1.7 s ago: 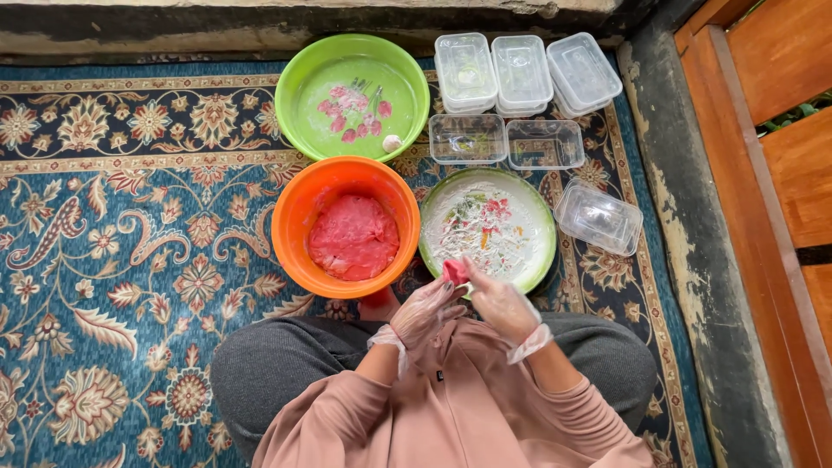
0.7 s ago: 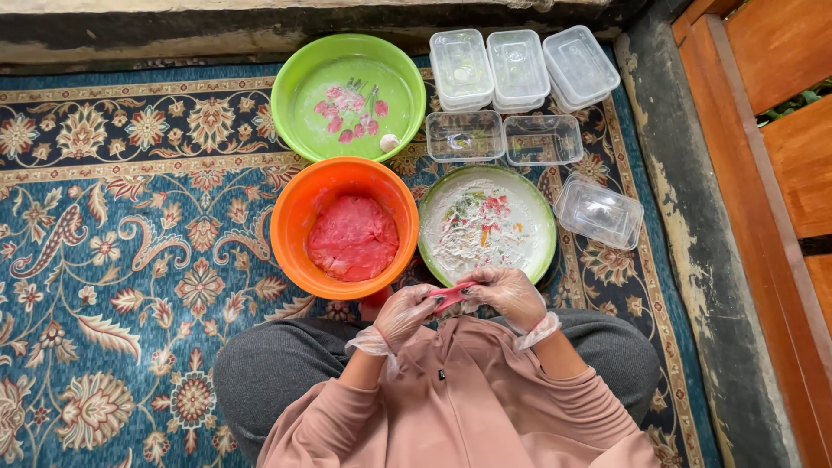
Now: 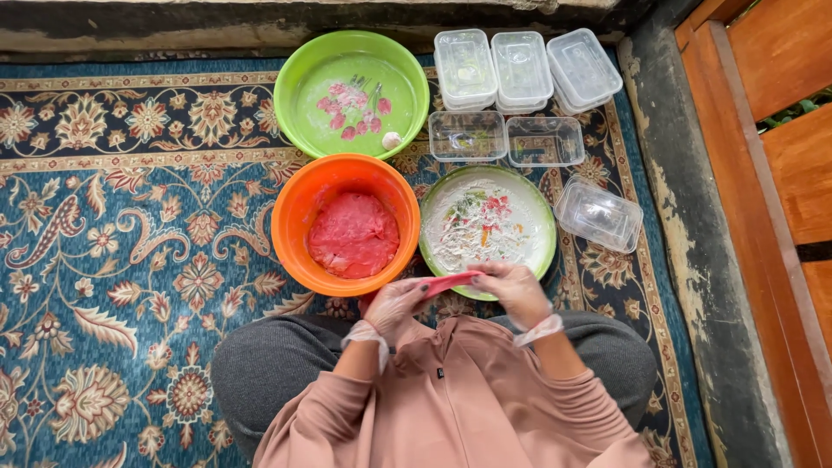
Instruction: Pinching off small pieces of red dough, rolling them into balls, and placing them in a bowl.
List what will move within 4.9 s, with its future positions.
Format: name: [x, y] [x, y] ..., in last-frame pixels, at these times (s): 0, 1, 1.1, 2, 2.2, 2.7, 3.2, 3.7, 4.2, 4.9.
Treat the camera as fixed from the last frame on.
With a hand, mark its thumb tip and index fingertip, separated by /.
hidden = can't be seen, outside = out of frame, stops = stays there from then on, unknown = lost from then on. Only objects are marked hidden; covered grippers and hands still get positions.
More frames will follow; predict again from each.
left hand: [436, 286]/[441, 279] [454, 294]/[440, 276] [452, 298]/[446, 291] [447, 291]/[450, 283] [450, 277]/[455, 270] [449, 289]/[451, 280] [437, 291]/[442, 290] [423, 290]/[429, 288] [451, 274]/[457, 264] [449, 290]/[456, 289]
right hand: [470, 280]/[467, 264] [440, 298]/[437, 288] [446, 296]/[441, 289] [469, 276]/[462, 260] [461, 297]/[453, 257] [442, 301]/[439, 257] [474, 288]/[469, 278] [494, 276]/[494, 264] [464, 300]/[450, 260] [450, 290]/[442, 275]

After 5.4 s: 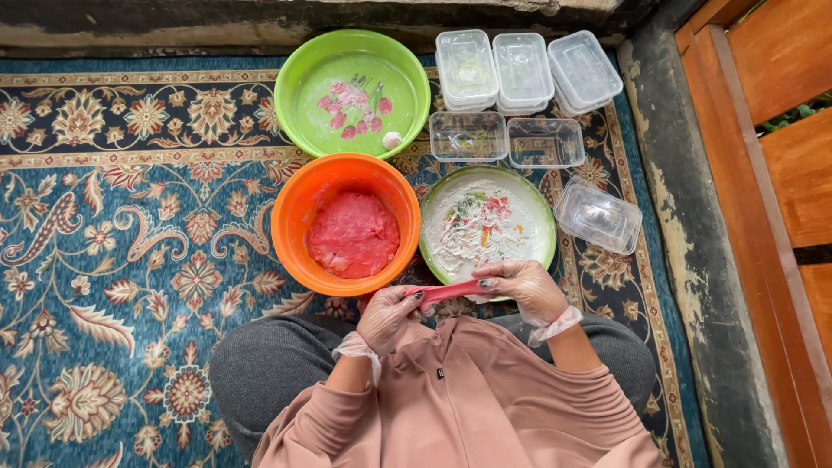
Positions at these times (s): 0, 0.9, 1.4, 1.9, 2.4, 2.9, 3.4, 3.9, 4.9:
small piece of red dough: [451, 290] [441, 278] [448, 288] [451, 292] [436, 272] [442, 283] [450, 295] [453, 288] [444, 279]
left hand: [424, 294]/[430, 292] [450, 279]/[450, 274] [441, 286]/[447, 299] [418, 292]/[427, 293] [436, 270]/[450, 268] [444, 291]/[452, 286] [423, 296]/[435, 295] [414, 294]/[424, 290] [448, 284]/[448, 277]
right hand: [480, 285]/[476, 270] [457, 288]/[459, 244] [458, 287]/[451, 278] [478, 289]/[475, 277] [456, 307]/[439, 260] [434, 298]/[428, 268] [472, 286]/[466, 276] [491, 278]/[487, 267] [443, 283]/[440, 268]

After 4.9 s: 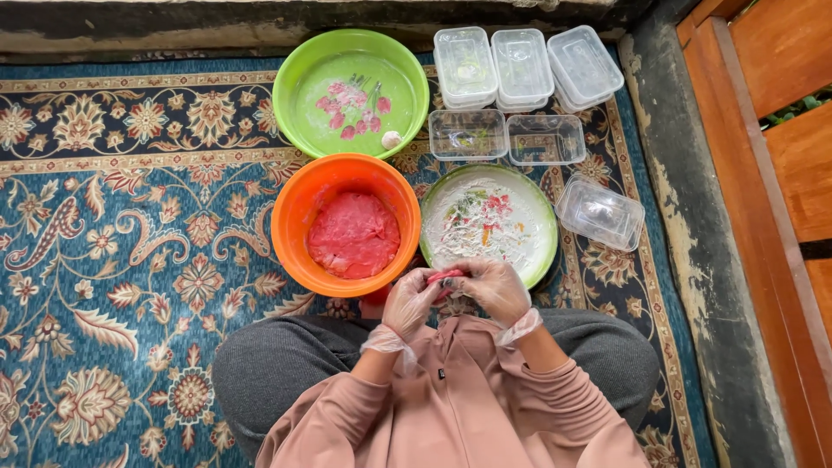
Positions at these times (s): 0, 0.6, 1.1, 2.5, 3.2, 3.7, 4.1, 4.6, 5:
small piece of red dough: [445, 277] [449, 285] [446, 262] [449, 265] [423, 282] [427, 279] [424, 289] [431, 283] [423, 288]
left hand: [449, 282]/[449, 276] [421, 293]/[423, 282] [441, 259]/[448, 251] [401, 267]/[436, 248] [400, 241]/[429, 243] [423, 245]/[441, 240] [388, 240]/[433, 251] [401, 245]/[444, 247] [384, 244]/[441, 228]
right hand: [443, 282]/[441, 266] [481, 276]/[478, 262] [461, 283]/[450, 244] [451, 267]/[449, 255] [427, 292]/[416, 275] [436, 285]/[425, 261] [420, 302]/[417, 275] [438, 278]/[435, 249] [423, 329]/[426, 279]

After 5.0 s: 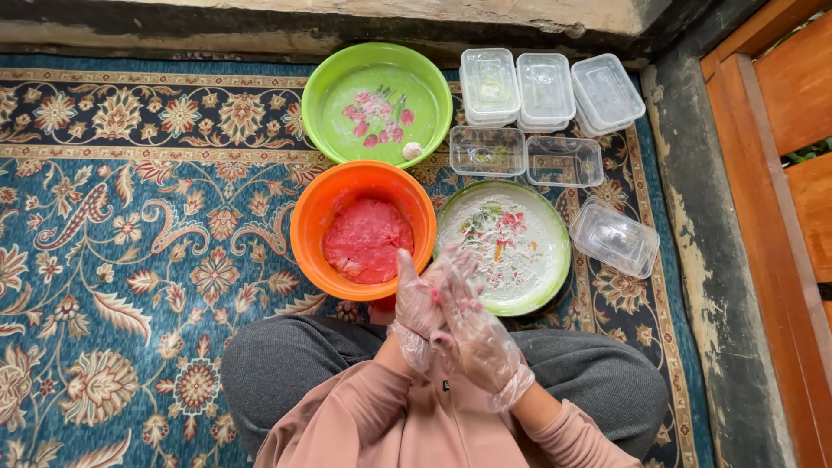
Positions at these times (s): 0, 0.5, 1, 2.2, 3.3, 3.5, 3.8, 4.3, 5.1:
small piece of red dough: [437, 296] [440, 294] [442, 306] [440, 285] [438, 278] [427, 286] [437, 289] stops
left hand: [401, 250]/[457, 240] [427, 251]/[468, 256] [418, 261]/[458, 254] [403, 250]/[462, 237] [400, 243]/[447, 229] [403, 239]/[445, 230] [425, 254]/[441, 241] [404, 236]/[447, 232] [402, 243]/[444, 233]
right hand: [435, 337]/[440, 288] [428, 313]/[437, 267] [419, 346]/[416, 299] [428, 312]/[435, 256] [438, 322]/[447, 274] [425, 346]/[425, 295] [414, 313]/[414, 258] [421, 349]/[420, 297] [424, 345]/[438, 293]

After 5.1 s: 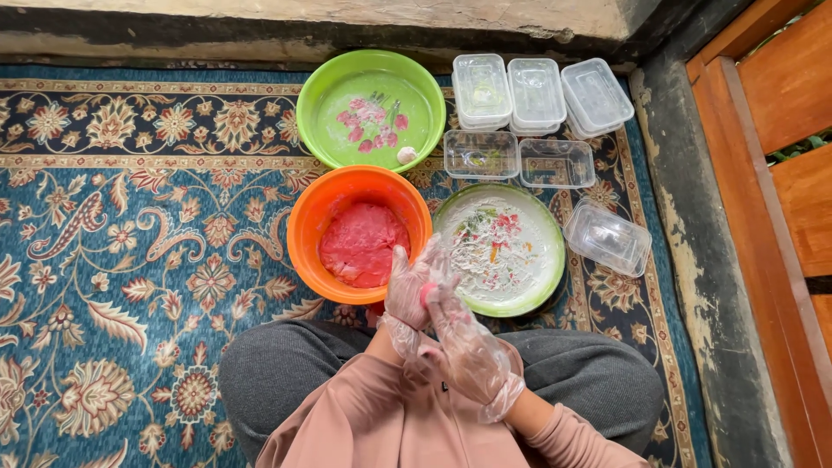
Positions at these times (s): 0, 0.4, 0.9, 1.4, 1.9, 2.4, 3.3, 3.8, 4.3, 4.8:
small piece of red dough: [428, 294] [436, 299] [452, 285] [474, 252] [468, 254] [465, 252] [470, 261] [473, 267] [474, 262] [471, 274]
left hand: [397, 246]/[439, 235] [416, 262]/[452, 252] [402, 253]/[439, 244] [370, 252]/[392, 233] [368, 256]/[384, 234] [349, 252]/[378, 233] [355, 252]/[384, 233] stops
right hand: [420, 346]/[434, 294] [405, 323]/[406, 273] [445, 291]/[445, 270] [472, 262]/[473, 238] [470, 293]/[503, 267] [469, 268]/[466, 262] [449, 264]/[438, 244] [467, 277]/[467, 265] [482, 276]/[482, 255] [461, 287]/[473, 277]

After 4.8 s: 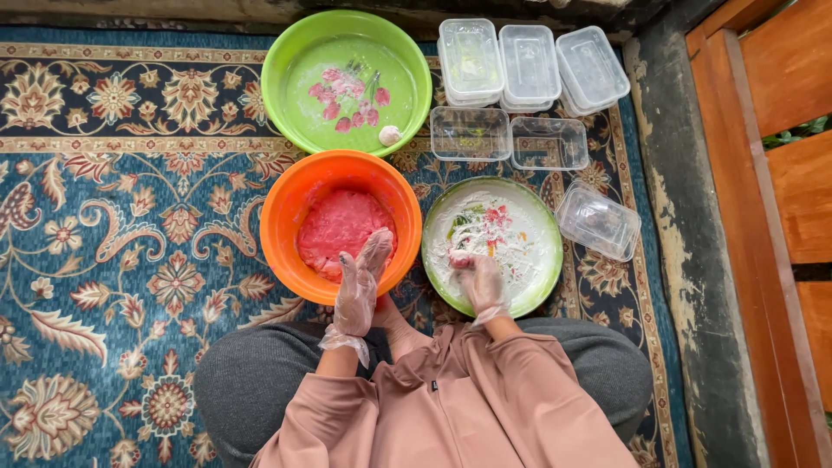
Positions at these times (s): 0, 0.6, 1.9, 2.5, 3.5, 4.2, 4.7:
small piece of red dough: [460, 261] hidden [462, 265] [459, 257] [466, 247] [476, 208] [403, 109]
left hand: [343, 254]/[372, 228] [340, 252]/[373, 228] [338, 252]/[375, 227] [340, 252]/[374, 227] [334, 248]/[372, 224] [332, 218]/[364, 203] [328, 210]/[356, 193]
right hand: [450, 275]/[462, 264] [447, 262]/[446, 255] [459, 256]/[464, 250] [453, 262]/[455, 245] [470, 249]/[467, 237] [479, 194]/[471, 199] [407, 112]/[401, 107]

